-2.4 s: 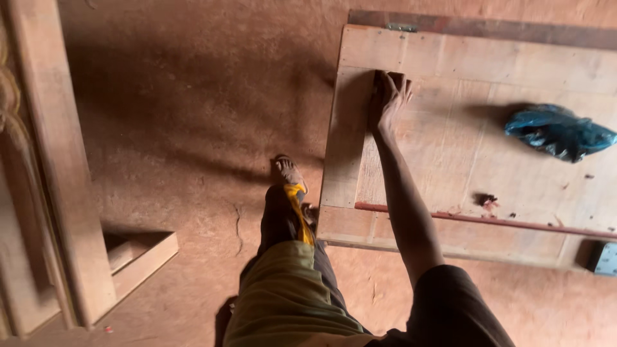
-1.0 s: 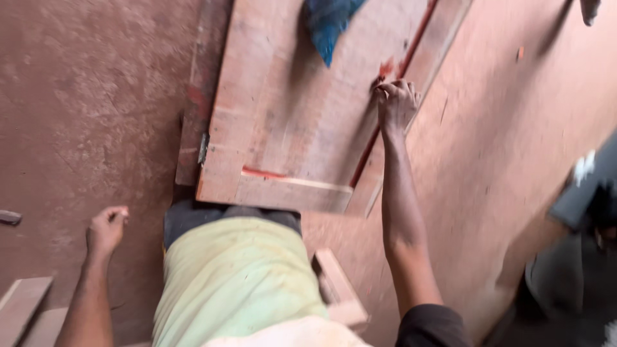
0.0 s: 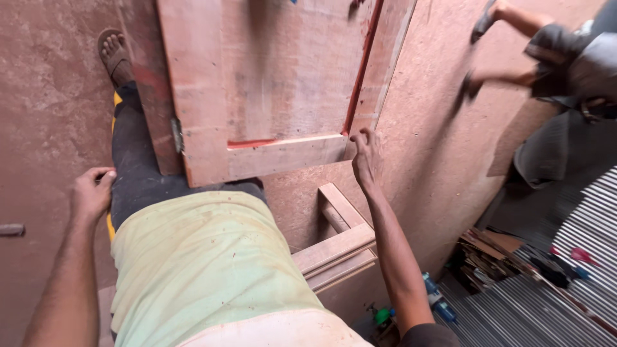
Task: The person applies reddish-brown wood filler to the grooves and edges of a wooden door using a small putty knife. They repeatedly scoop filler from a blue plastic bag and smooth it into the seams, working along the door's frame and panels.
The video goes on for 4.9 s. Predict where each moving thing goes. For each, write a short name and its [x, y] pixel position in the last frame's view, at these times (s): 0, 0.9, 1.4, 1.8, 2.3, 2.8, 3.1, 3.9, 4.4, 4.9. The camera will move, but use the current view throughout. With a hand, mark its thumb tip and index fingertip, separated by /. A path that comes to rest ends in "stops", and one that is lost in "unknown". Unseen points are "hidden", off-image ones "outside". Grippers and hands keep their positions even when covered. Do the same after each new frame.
left hand: [113, 173]/[111, 171] [58, 148]/[63, 150] [68, 141]/[70, 145] [79, 136]/[83, 139] [52, 138]/[56, 141] [58, 135]/[62, 137] [72, 127]/[74, 129] [69, 128]/[71, 130] [85, 124]/[87, 127] [70, 127]/[71, 130]
right hand: [361, 147]/[352, 136] [359, 155]/[342, 134] [338, 144]/[344, 133] [309, 160]/[322, 136] [354, 12]/outside [353, 85]/[352, 86] [313, 165]/[315, 137] [305, 150]/[314, 139] [260, 173]/[265, 154] [241, 142]/[250, 144]

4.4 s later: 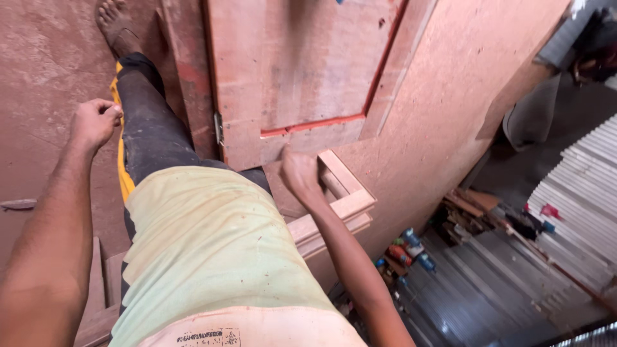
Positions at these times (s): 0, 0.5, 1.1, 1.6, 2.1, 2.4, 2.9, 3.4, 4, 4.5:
left hand: [118, 106]/[118, 107] [103, 109]/[103, 111] [89, 109]/[91, 112] [150, 167]/[143, 164] [167, 175]/[159, 172] [166, 175]/[158, 173] [167, 176]/[159, 172] [166, 173]/[158, 170] [166, 171]/[159, 167] [159, 168]/[154, 165]
right hand: [291, 152]/[295, 134] [274, 125]/[280, 125] [359, 139]/[357, 138] [370, 129]/[372, 121] [366, 143]/[363, 135] [367, 142]/[366, 135] [371, 149]/[368, 134] [367, 150]/[367, 136] [364, 141]/[364, 131] [326, 154]/[325, 145]

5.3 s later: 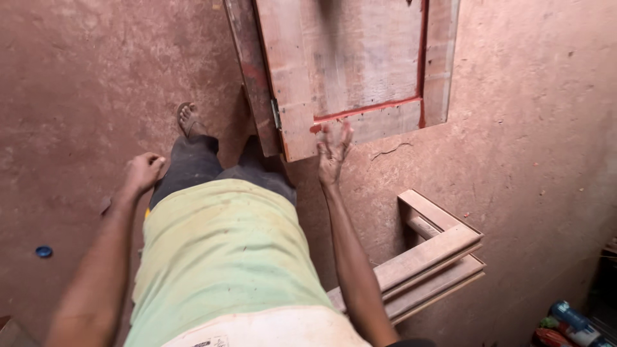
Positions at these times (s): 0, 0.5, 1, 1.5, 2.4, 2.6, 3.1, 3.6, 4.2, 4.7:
left hand: [161, 157]/[158, 157] [147, 153]/[142, 151] [137, 153]/[133, 152] [157, 153]/[154, 150] [161, 150]/[157, 147] [164, 149]/[160, 145] [169, 145]/[164, 142] [160, 134]/[157, 132] [94, 52]/[92, 54] outside
right hand: [316, 140]/[321, 125] [308, 147]/[311, 133] [311, 151]/[317, 137] [312, 155]/[316, 142] [314, 158]/[321, 142] [321, 138]/[324, 125] [331, 150]/[317, 138] [313, 151]/[311, 136] [278, 72]/[324, 71] [297, 96]/[316, 93]

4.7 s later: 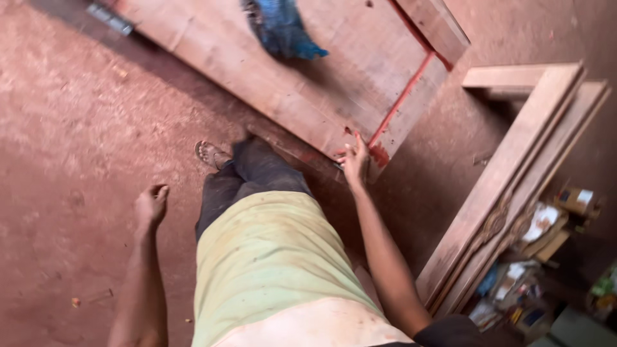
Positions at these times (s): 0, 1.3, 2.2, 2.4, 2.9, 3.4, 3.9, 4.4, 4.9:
blue plastic bag: [280, 25] [263, 3] outside outside outside outside [247, 6] [338, 36] [338, 36]
left hand: [166, 186]/[163, 185] outside outside outside outside outside outside outside outside
right hand: [349, 147]/[357, 131] [282, 66]/[280, 57] [284, 45]/[290, 43] [269, 52]/[269, 46] [264, 42]/[262, 34] [266, 35]/[266, 17] [259, 38]/[256, 39] [365, 154]/[371, 150] [371, 163]/[371, 146]

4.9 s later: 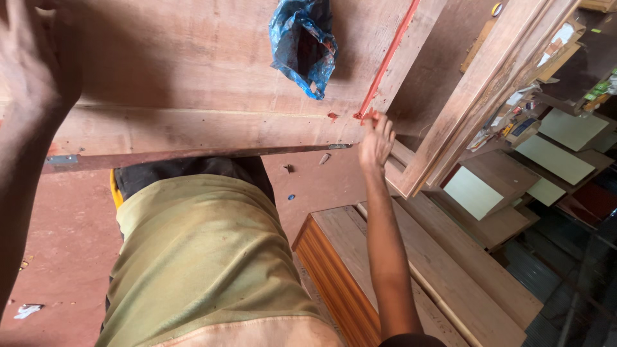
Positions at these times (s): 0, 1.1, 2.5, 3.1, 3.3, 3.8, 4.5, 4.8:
right hand: [368, 135]/[365, 116] [332, 137]/[341, 116] [312, 54]/[309, 42] [332, 80]/[333, 70] [332, 117]/[335, 101] [302, 128]/[319, 112] [267, 128]/[284, 108] [276, 144]/[274, 114]

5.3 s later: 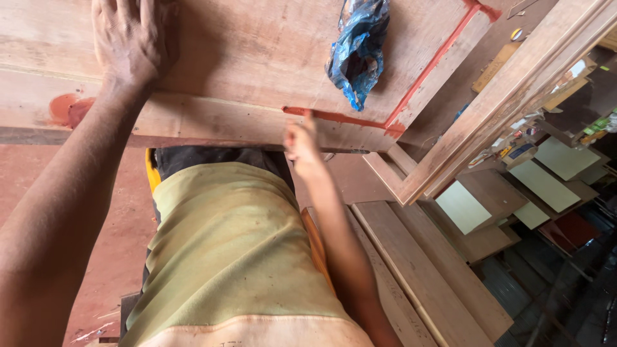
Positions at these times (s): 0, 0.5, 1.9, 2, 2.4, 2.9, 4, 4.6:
left hand: [160, 18]/outside [160, 21]/outside [154, 20]/outside [154, 21]/outside [156, 20]/[149, 0] [152, 23]/outside unknown
right hand: [291, 126]/[310, 111] [289, 116]/[290, 111] [289, 139]/[304, 113] [285, 140]/[299, 114] [308, 137]/[327, 114] [325, 137]/[343, 116] [408, 141]/[397, 122] [382, 145]/[387, 122]

